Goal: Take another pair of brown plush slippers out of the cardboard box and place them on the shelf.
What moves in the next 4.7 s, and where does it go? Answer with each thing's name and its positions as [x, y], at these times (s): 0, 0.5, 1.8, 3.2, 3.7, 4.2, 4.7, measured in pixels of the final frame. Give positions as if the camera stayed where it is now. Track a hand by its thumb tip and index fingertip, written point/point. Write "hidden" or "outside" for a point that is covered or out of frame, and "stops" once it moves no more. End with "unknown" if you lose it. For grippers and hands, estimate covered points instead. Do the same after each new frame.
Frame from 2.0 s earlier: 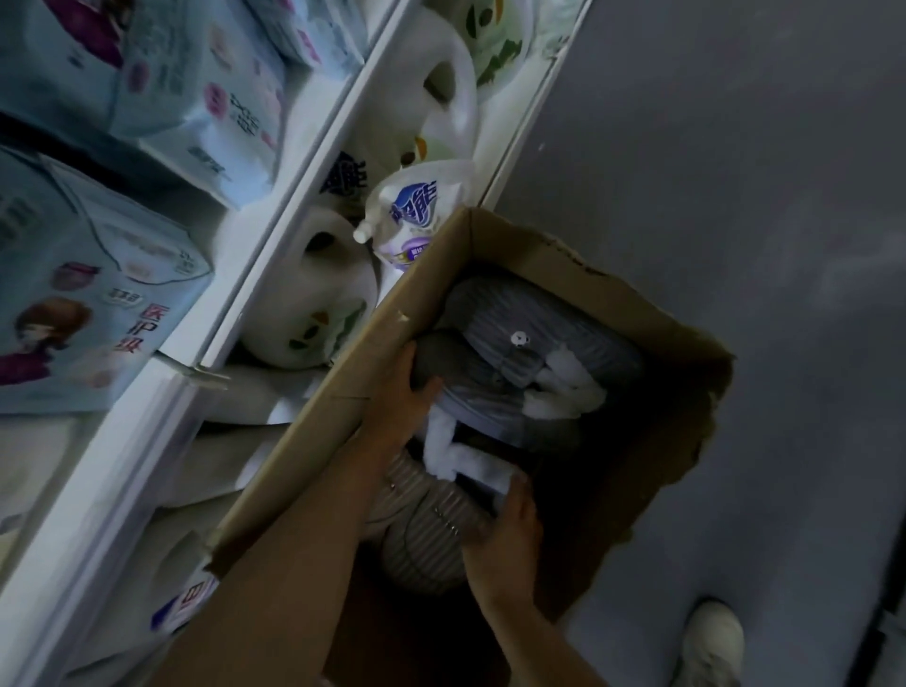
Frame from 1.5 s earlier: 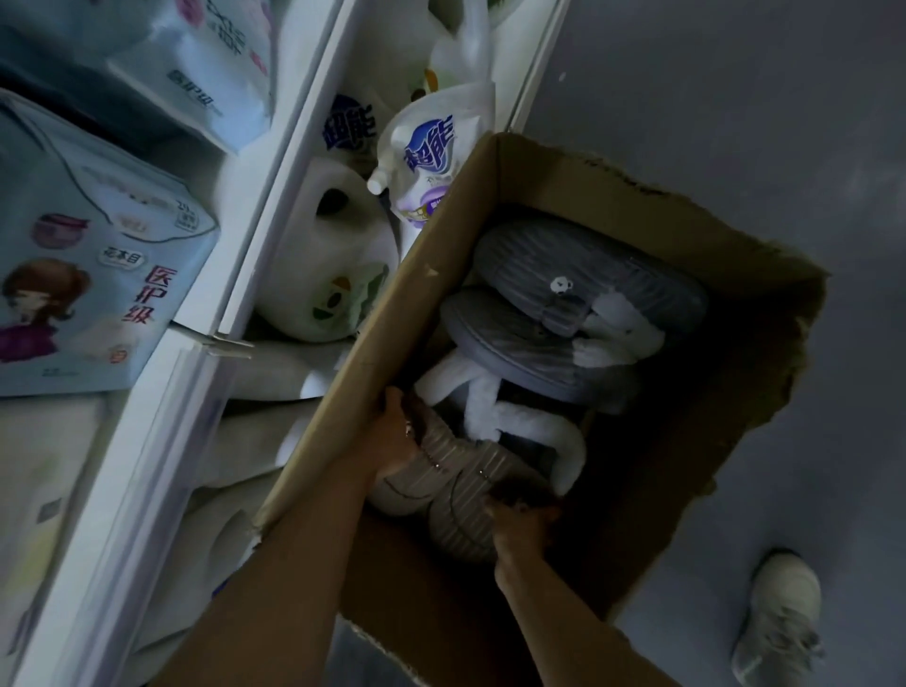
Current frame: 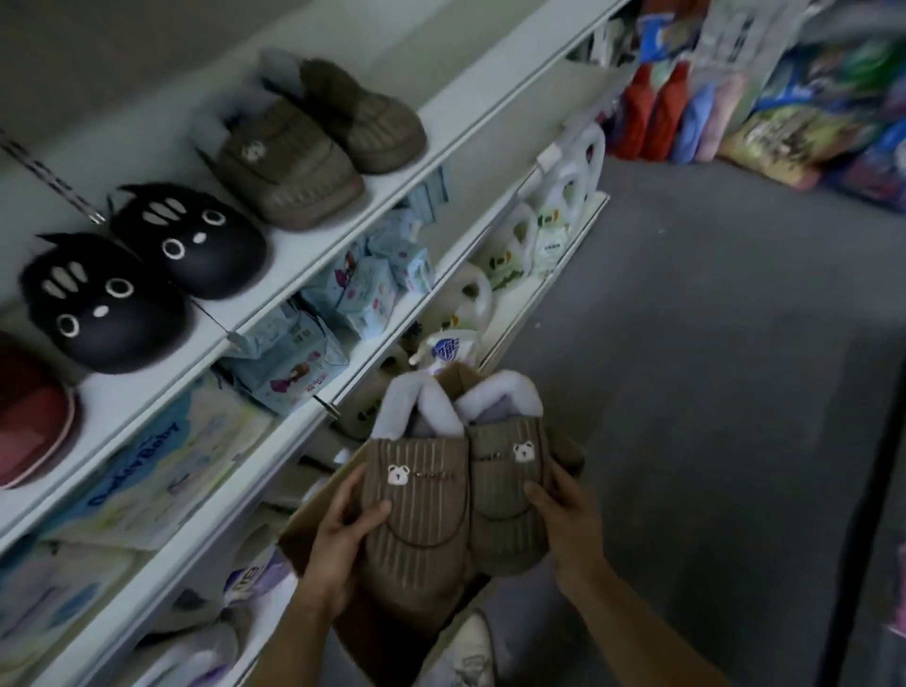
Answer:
pair of brown plush slippers: [456, 489] [610, 263] outside [469, 50] [444, 47] stops
left hand: [396, 506]/[378, 466] [502, 314]/[466, 266] [520, 31]/[469, 10] [489, 33]/[423, 68] [465, 63]/[393, 57] stops
right hand: [525, 484]/[530, 456] [721, 247]/[722, 205] outside [500, 31]/[496, 21] [482, 70]/[465, 23] [476, 75]/[463, 28] [475, 63]/[462, 26]

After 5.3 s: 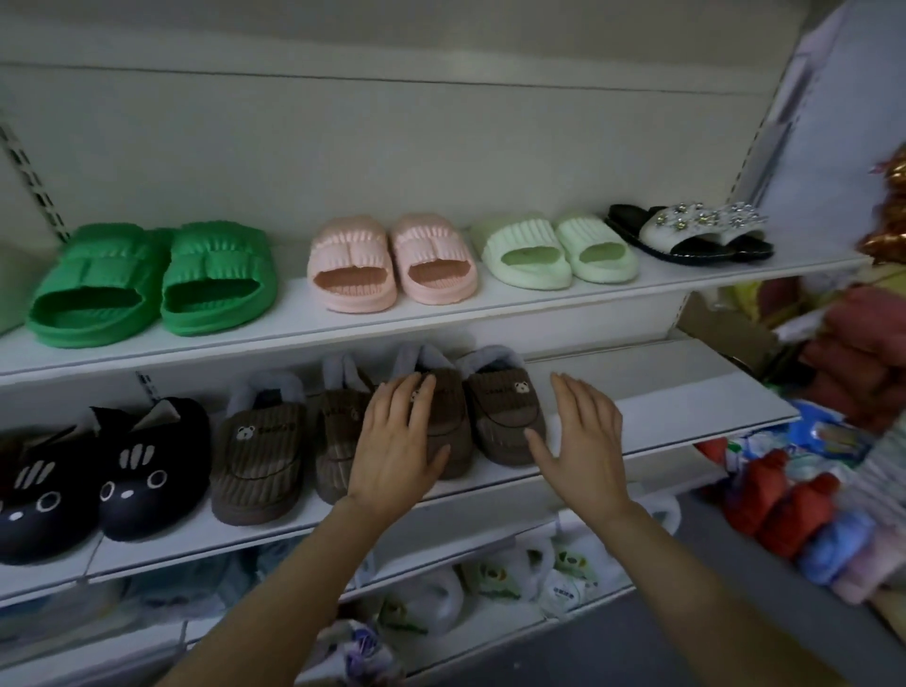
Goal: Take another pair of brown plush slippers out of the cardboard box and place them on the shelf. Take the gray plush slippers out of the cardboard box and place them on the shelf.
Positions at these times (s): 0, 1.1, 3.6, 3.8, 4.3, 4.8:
left hand: [445, 446]/[424, 381] outside/[233, 618] outside outside outside/[199, 682] outside/[227, 662]
right hand: [531, 425]/[556, 377] outside outside outside outside outside

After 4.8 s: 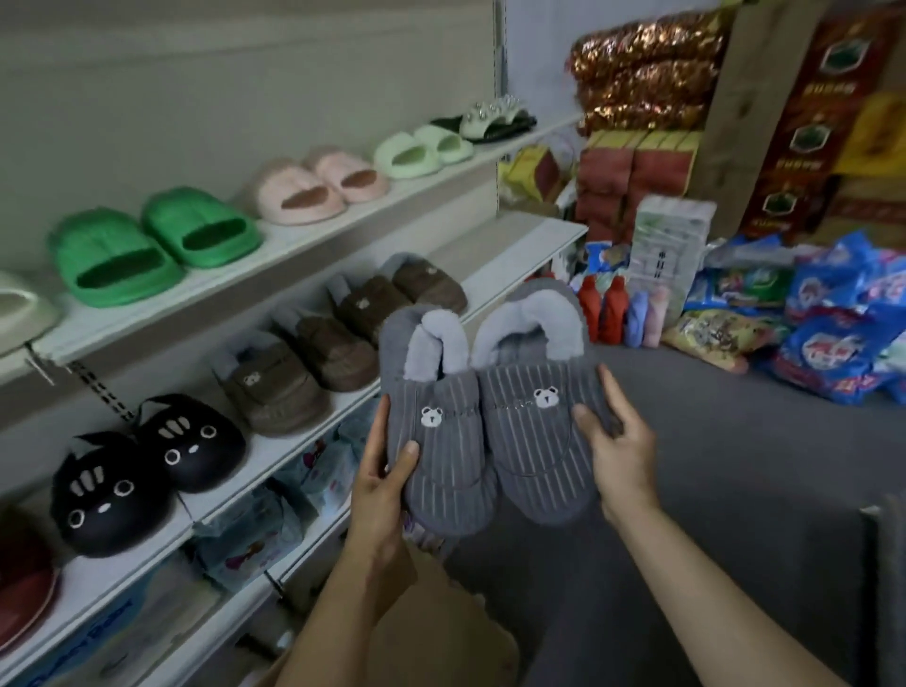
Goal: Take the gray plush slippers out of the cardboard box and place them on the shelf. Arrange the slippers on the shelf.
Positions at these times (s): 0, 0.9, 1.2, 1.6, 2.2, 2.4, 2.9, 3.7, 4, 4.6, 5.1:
pair of brown plush slippers: [396, 295] [396, 295] [396, 295] [396, 295] [396, 295] [396, 295] [396, 295] [396, 295] [397, 305] [402, 314] [402, 314]
pair of gray plush slippers: [491, 411] [539, 276] [522, 268] [512, 252] [481, 272] [477, 277] [474, 269] stops
left hand: [418, 444]/[391, 398] [504, 295]/[477, 271] [494, 278]/[468, 261] [487, 255]/[466, 245] [471, 264]/[452, 258] [463, 261]/[446, 261] [500, 250]/[457, 259] [432, 274]/[404, 273] [412, 300]/[361, 311] [406, 300]/[365, 307] [318, 392]/[260, 391]
right hand: [576, 405]/[600, 363] [598, 247]/[602, 223] [570, 234]/[571, 214] [547, 218]/[546, 202] [509, 236]/[504, 229] [505, 234]/[498, 231] [503, 251]/[494, 236] [472, 247]/[465, 235] [429, 307]/[418, 283] [430, 305]/[426, 279] [330, 380]/[328, 335]

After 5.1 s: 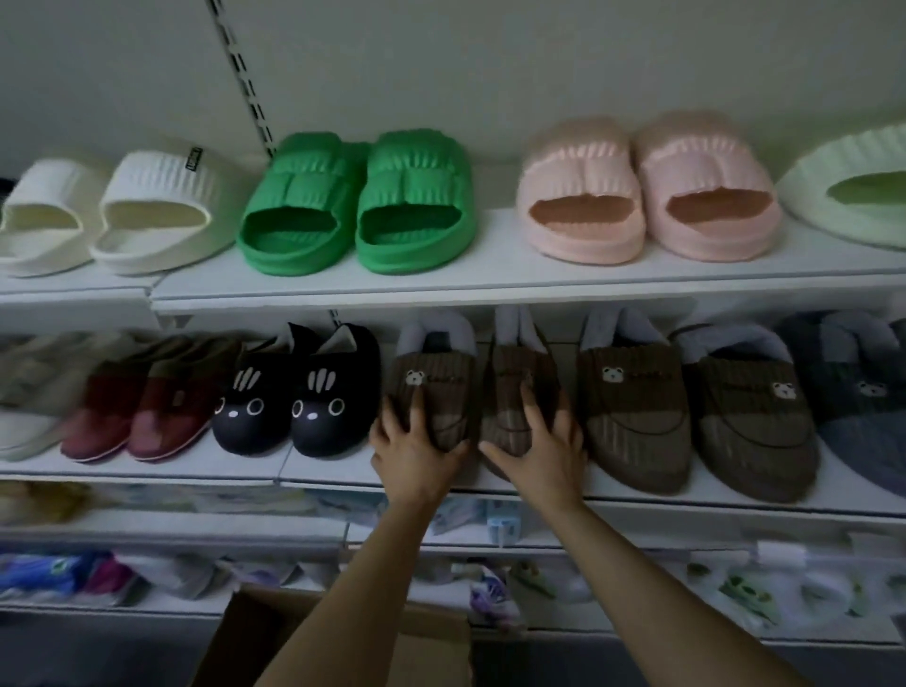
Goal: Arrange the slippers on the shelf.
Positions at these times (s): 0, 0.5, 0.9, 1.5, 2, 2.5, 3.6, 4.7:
left hand: [467, 438]/[416, 390] [418, 420]/[383, 385] [282, 408]/[235, 374] [281, 426]/[248, 382] [120, 413]/[101, 377] [120, 437]/[104, 391] outside outside
right hand: [481, 442]/[526, 382] [468, 424]/[517, 381] [304, 427]/[336, 376] [293, 428]/[324, 379] [131, 417]/[170, 378] [147, 438]/[169, 397] outside/[9, 405] outside

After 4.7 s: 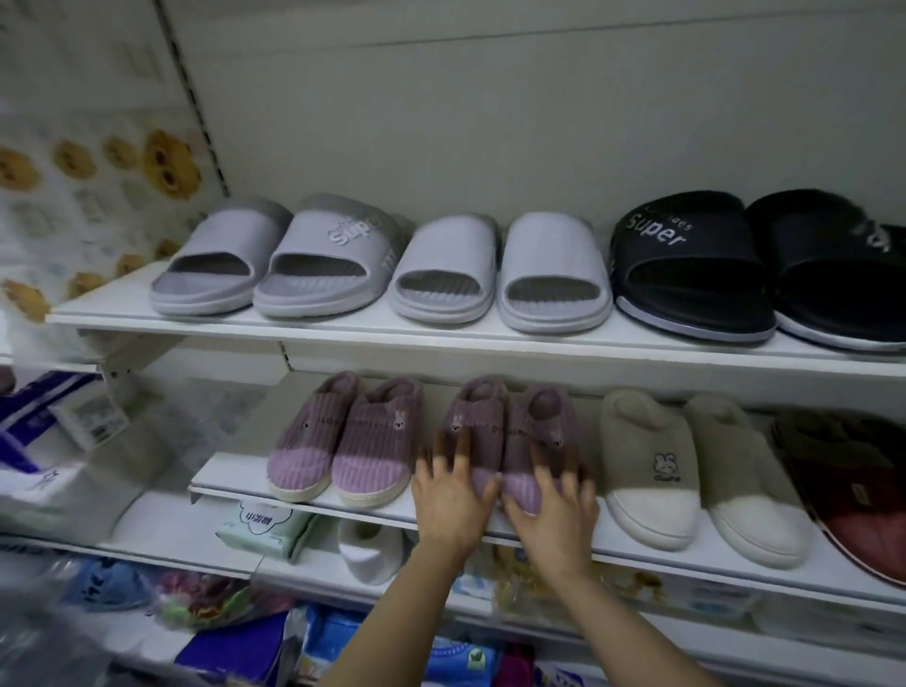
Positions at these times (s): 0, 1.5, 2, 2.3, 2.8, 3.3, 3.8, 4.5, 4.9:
left hand: [500, 471]/[461, 425] [533, 256]/[483, 212] [739, 276]/[696, 211] [739, 279]/[701, 216] outside outside outside outside outside
right hand: [502, 491]/[532, 454] [557, 303]/[565, 247] [768, 284]/[781, 223] [783, 296]/[789, 227] outside outside outside outside outside

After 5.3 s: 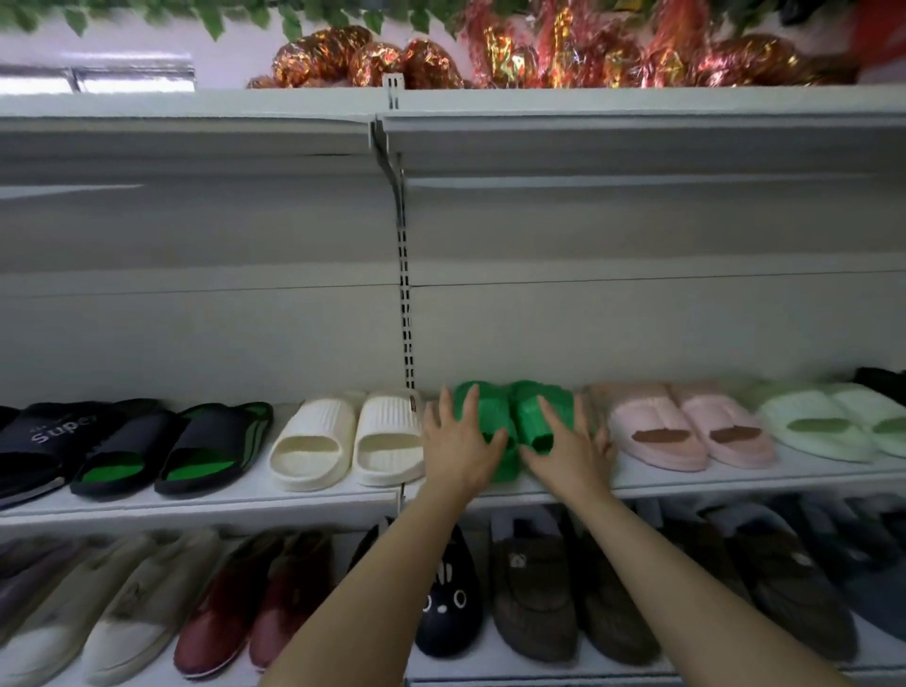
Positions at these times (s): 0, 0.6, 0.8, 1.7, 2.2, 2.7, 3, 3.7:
left hand: [502, 423]/[469, 380] [530, 428]/[485, 394] [634, 401]/[582, 365] [803, 406]/[750, 367] [872, 437]/[801, 394] [875, 433]/[811, 391] outside outside
right hand: [521, 445]/[543, 395] [543, 450]/[550, 403] [649, 415]/[648, 380] [806, 418]/[821, 376] [872, 446]/[868, 402] [879, 444]/[877, 401] outside outside

